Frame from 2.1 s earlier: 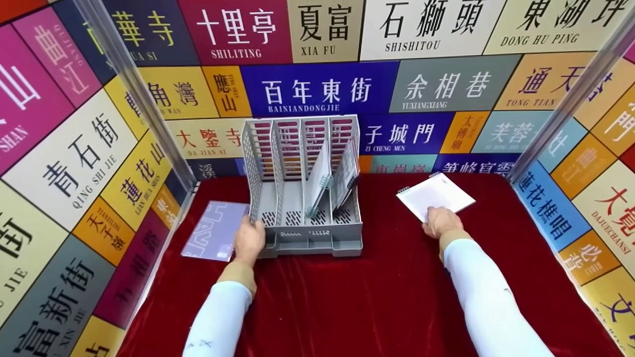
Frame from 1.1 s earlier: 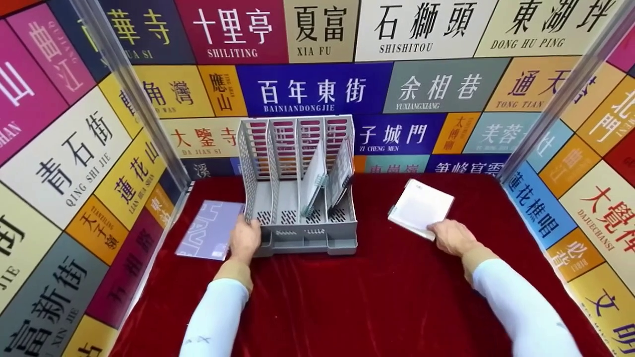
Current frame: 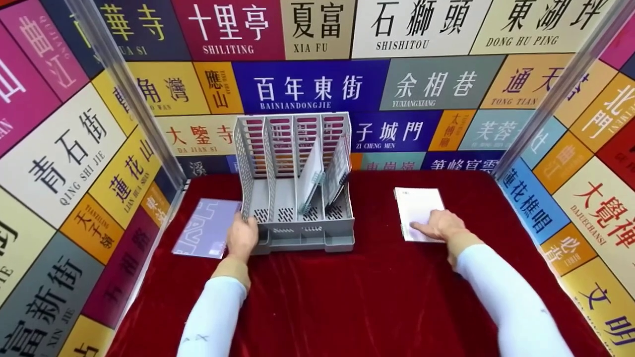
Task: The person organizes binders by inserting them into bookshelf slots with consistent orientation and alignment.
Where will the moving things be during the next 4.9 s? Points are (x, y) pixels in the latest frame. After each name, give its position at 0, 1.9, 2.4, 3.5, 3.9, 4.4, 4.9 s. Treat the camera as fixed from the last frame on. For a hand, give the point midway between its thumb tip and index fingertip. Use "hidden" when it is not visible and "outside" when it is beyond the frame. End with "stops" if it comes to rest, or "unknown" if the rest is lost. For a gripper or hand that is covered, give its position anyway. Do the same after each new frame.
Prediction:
white translucent ring binder: (420, 213) (424, 197) (428, 185) (417, 182) (402, 174) (387, 170) (358, 181)
right hand: (428, 219) (428, 212) (443, 202) (429, 189) (413, 180) (399, 177) (375, 184)

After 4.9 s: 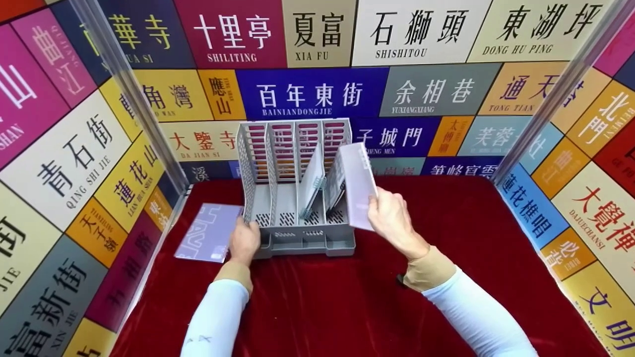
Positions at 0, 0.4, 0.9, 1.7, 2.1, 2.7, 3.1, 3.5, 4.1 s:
white translucent ring binder: (358, 185) (336, 184) (306, 181) (290, 171) (292, 170) (291, 170) (287, 175) (286, 182) (280, 184)
right hand: (375, 189) (351, 187) (320, 188) (298, 184) (298, 183) (296, 184) (291, 192) (293, 189) (284, 202)

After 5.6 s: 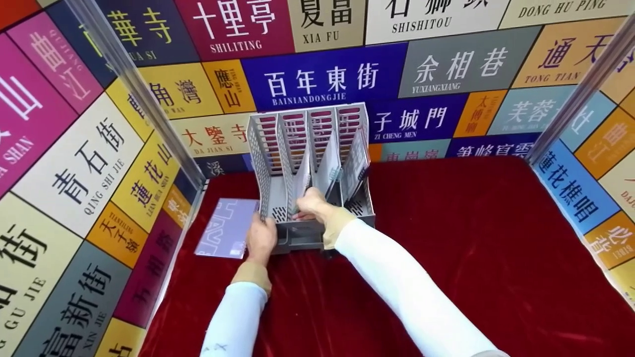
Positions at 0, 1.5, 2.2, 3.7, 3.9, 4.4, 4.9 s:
purple ring binder: (226, 227) (226, 227) (227, 227) (221, 226) (218, 224) (219, 198) (237, 186)
left hand: (272, 213) (271, 214) (244, 218) (241, 232) (236, 233) (225, 204) (243, 192)
right hand: (305, 199) (375, 200) (372, 202) (374, 206) (374, 207) stops

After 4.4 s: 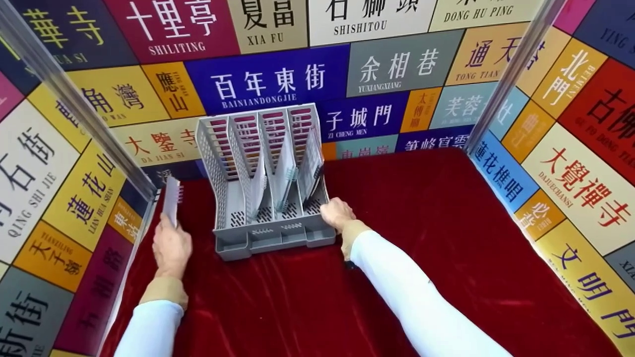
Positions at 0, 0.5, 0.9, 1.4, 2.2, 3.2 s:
purple ring binder: (171, 206) (189, 193) (205, 182) (221, 175) (250, 169) hidden
left hand: (177, 213) (196, 199) (213, 196) (233, 188) (258, 180) unknown

